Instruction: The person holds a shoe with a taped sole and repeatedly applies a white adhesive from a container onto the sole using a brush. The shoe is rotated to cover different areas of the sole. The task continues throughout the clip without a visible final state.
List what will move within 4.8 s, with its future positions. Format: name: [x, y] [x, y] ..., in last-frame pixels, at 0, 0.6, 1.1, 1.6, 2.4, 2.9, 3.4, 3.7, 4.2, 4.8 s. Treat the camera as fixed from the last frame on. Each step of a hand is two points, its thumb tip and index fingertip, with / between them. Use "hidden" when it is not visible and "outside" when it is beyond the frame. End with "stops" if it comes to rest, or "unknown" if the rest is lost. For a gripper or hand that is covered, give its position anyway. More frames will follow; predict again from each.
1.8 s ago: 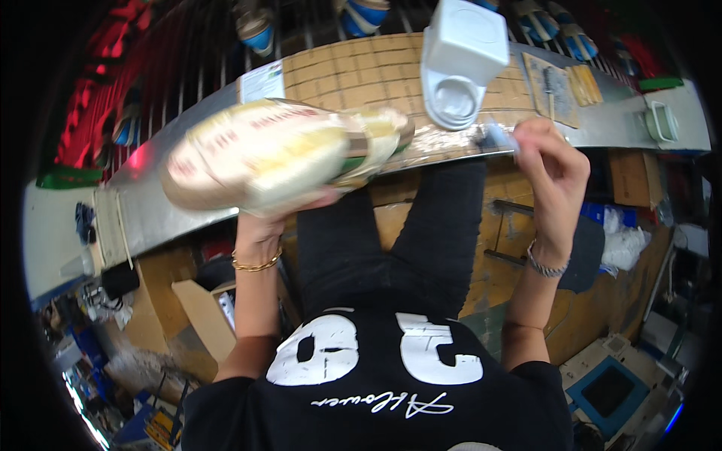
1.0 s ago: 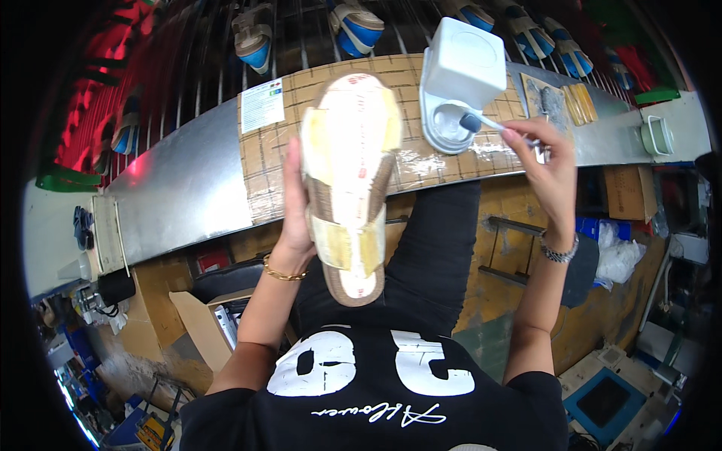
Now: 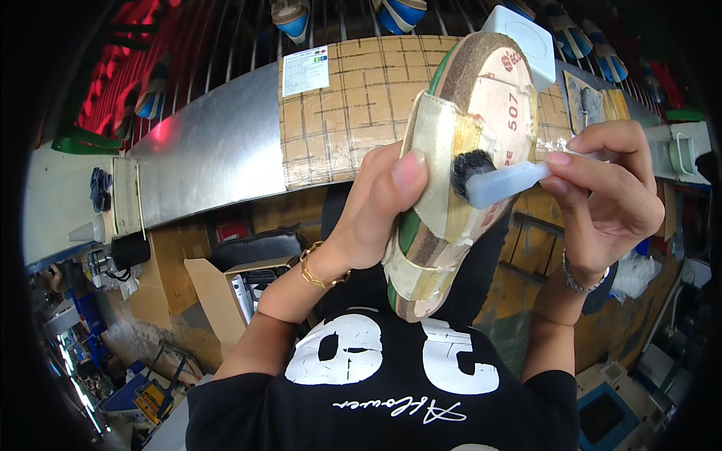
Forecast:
light blue brush with black bristles: [505, 180] [480, 161] [472, 161] [465, 214] [460, 241] [445, 268] [443, 295] [455, 295] [393, 101] [456, 110]
cream sandal on green last: [457, 178] [422, 175] [421, 182] [412, 183] [390, 160] [378, 142] [405, 171] [409, 175] [347, 152] [195, 56]
left hand: [405, 149]/[476, 154] [283, 95]/[435, 65] [318, 86]/[443, 79] [296, 92]/[426, 73] [268, 114]/[356, 71] [275, 94]/[355, 62] [307, 75]/[383, 58] [307, 80]/[383, 64] [270, 98]/[339, 83] [166, 74]/[198, 56]
right hand: [537, 178]/[551, 152] [508, 158]/[513, 129] [514, 157]/[521, 134] [507, 201]/[502, 175] [487, 255]/[499, 225] [476, 276]/[474, 257] [469, 258]/[464, 245] [469, 265]/[469, 250] [448, 90]/[443, 70] [474, 114]/[473, 101]

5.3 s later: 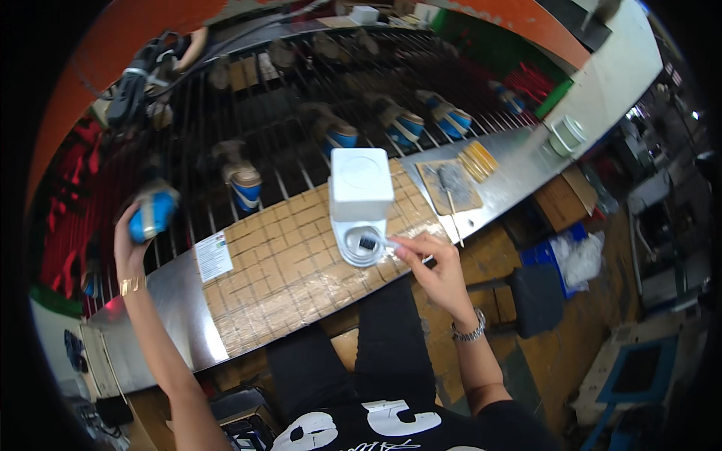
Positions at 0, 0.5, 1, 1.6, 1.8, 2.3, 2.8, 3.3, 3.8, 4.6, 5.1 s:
light blue brush with black bristles: [379, 241] [373, 235] [387, 233] [345, 250] [354, 276] [369, 335] [336, 294] [360, 358] [342, 348] [349, 386] [333, 406]
cream sandal on green last: [126, 246] [125, 265] stops
cream sandal on blue last: [152, 212] [200, 307] [282, 336] [339, 321] [341, 323] [328, 324] [292, 327] [293, 331] [278, 327] [279, 352] [282, 335]
left hand: [140, 205]/[149, 199] [169, 352]/[179, 287] [301, 324]/[242, 282] [319, 314]/[295, 293] [315, 320]/[300, 299] [313, 329]/[270, 288] [278, 310]/[247, 296] [265, 305]/[219, 280] [270, 290]/[210, 275] [275, 325]/[214, 283] [263, 302]/[214, 268]
right hand: [398, 253]/[392, 239] [396, 240]/[396, 230] [405, 236]/[402, 228] [385, 256]/[373, 244] [391, 266]/[377, 257] [392, 298]/[380, 284] [373, 295]/[362, 282] [384, 351]/[372, 333] [359, 336]/[348, 321] [366, 371]/[358, 359] [359, 383]/[346, 381]

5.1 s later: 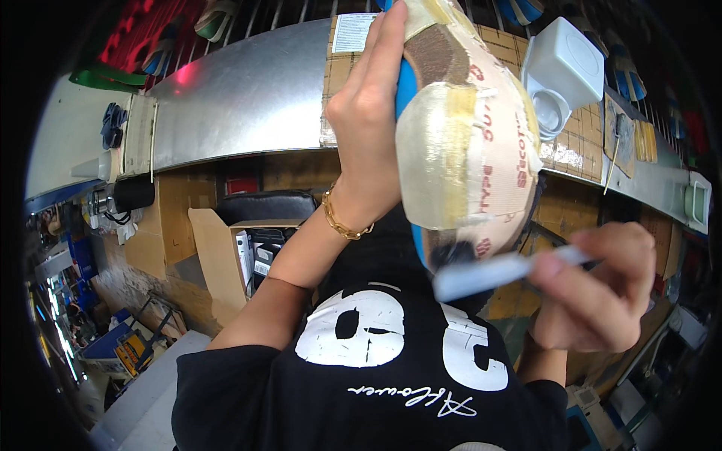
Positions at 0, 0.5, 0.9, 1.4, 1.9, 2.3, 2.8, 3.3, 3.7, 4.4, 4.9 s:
light blue brush with black bristles: [483, 275] [469, 295] [491, 287] [579, 127] [556, 131] [553, 142] [578, 145] [553, 195] [562, 115] [534, 172] [523, 213]
cream sandal on blue last: [465, 135] [444, 145] [445, 156] [454, 95] [467, 116] [553, 147] [562, 154] [578, 166] [573, 166] [546, 172] [528, 168]
left hand: [439, 88]/[405, 9] [446, 97]/[428, 22] [468, 106]/[460, 35] [371, 81]/[398, 49] [368, 43]/[465, 66] [469, 73]/[524, 103] [512, 105]/[526, 138] [507, 68]/[543, 106] [442, 25]/[532, 59] [438, 22]/[524, 53] [415, 8]/[508, 35]
right hand: [531, 261]/[543, 251] [512, 270]/[524, 252] [529, 256]/[540, 240] [596, 149]/[598, 139] [572, 144]/[566, 141] [581, 159]/[598, 139] [605, 166]/[622, 146] [583, 203]/[601, 181] [593, 146]/[601, 121] [566, 181]/[578, 157] [560, 214]/[564, 185]

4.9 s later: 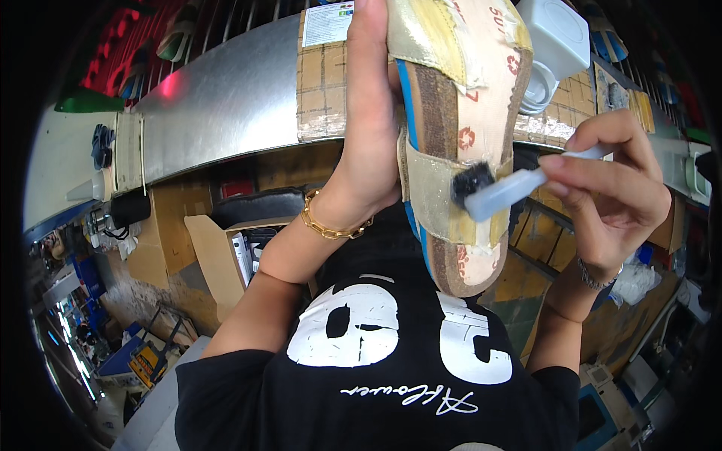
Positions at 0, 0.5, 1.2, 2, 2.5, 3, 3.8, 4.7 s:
light blue brush with black bristles: [505, 192] [494, 190] [468, 245] [487, 1] [490, 74] [516, 89] [536, 92] [565, 86]
cream sandal on blue last: [459, 135] [411, 100] [415, 104] [409, 101] [206, 7] [214, 5] stops
cream sandal on blue last: outside outside outside outside outside outside [402, 12] [493, 149]
left hand: outside/[469, 3] [251, 19]/outside outside [337, 1]/[430, 18] [181, 16]/outside outside [343, 50]/outside [479, 137]/[477, 69]
right hand: [548, 191]/[548, 158] [535, 211]/[543, 184] [511, 248]/[511, 230] [517, 46]/[511, 20] [511, 89]/[513, 74] [528, 103]/[519, 90] [563, 111]/[565, 102] [602, 119]/[616, 97]

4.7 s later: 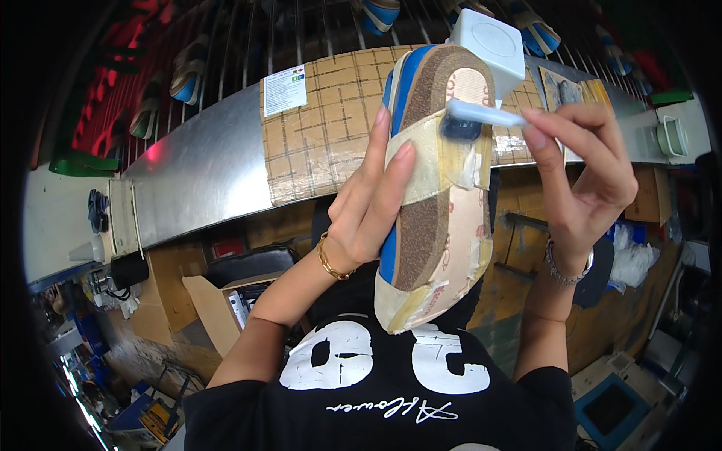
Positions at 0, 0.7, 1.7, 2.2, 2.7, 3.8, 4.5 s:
light blue brush with black bristles: [483, 115] [493, 177] [475, 210] [468, 147] [447, 208] [415, 316] [412, 315]
cream sandal on blue last: [438, 187] [437, 191] [402, 175] [403, 174] [397, 173] [394, 176] [376, 190]
left hand: [420, 180]/[399, 124] [409, 195]/[389, 130] [392, 146]/[338, 100] [393, 132]/[320, 82] [377, 130]/[313, 84] [368, 131]/[315, 74] [385, 157]/[357, 91]
right hand: [528, 133]/[533, 108] [537, 176]/[535, 150] [510, 207]/[511, 179] [513, 163]/[506, 140] [486, 212]/[489, 180] [453, 291]/[457, 272] [448, 291]/[448, 278]

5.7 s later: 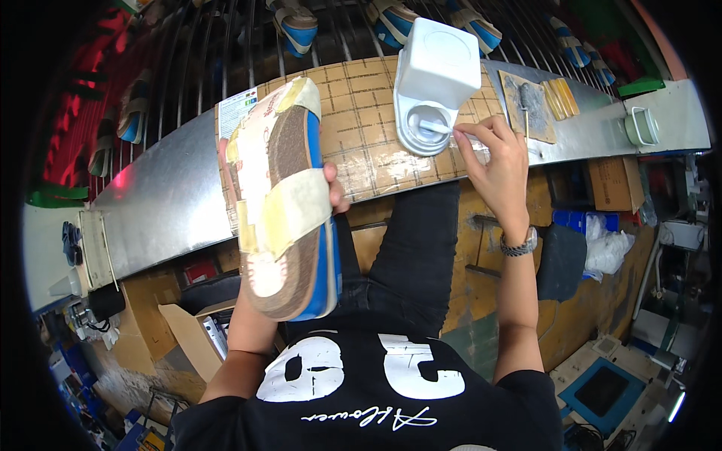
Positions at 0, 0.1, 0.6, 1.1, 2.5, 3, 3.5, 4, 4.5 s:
light blue brush with black bristles: [437, 127] [444, 132] [444, 128] [424, 167] [379, 225] [382, 201] [389, 254] [396, 292] [382, 284]
cream sandal on blue last: [282, 197] [286, 193] [358, 193] [372, 203] [332, 216] [338, 227] [338, 224] [340, 224] [311, 194]
left hand: [216, 142]/[321, 121] [216, 146]/[323, 122] [281, 156]/[358, 140] [306, 202]/[387, 184] [211, 145]/[340, 104] [217, 144]/[344, 106] [227, 117]/[350, 98] [218, 122]/[325, 88] [175, 162]/[246, 93]
right hand: [462, 135]/[465, 128] [467, 134]/[469, 132] [480, 144]/[484, 122] [468, 172]/[471, 145] [414, 221]/[411, 196] [429, 190]/[419, 174] [436, 240]/[421, 215] [434, 280]/[424, 251] [427, 282]/[416, 264]

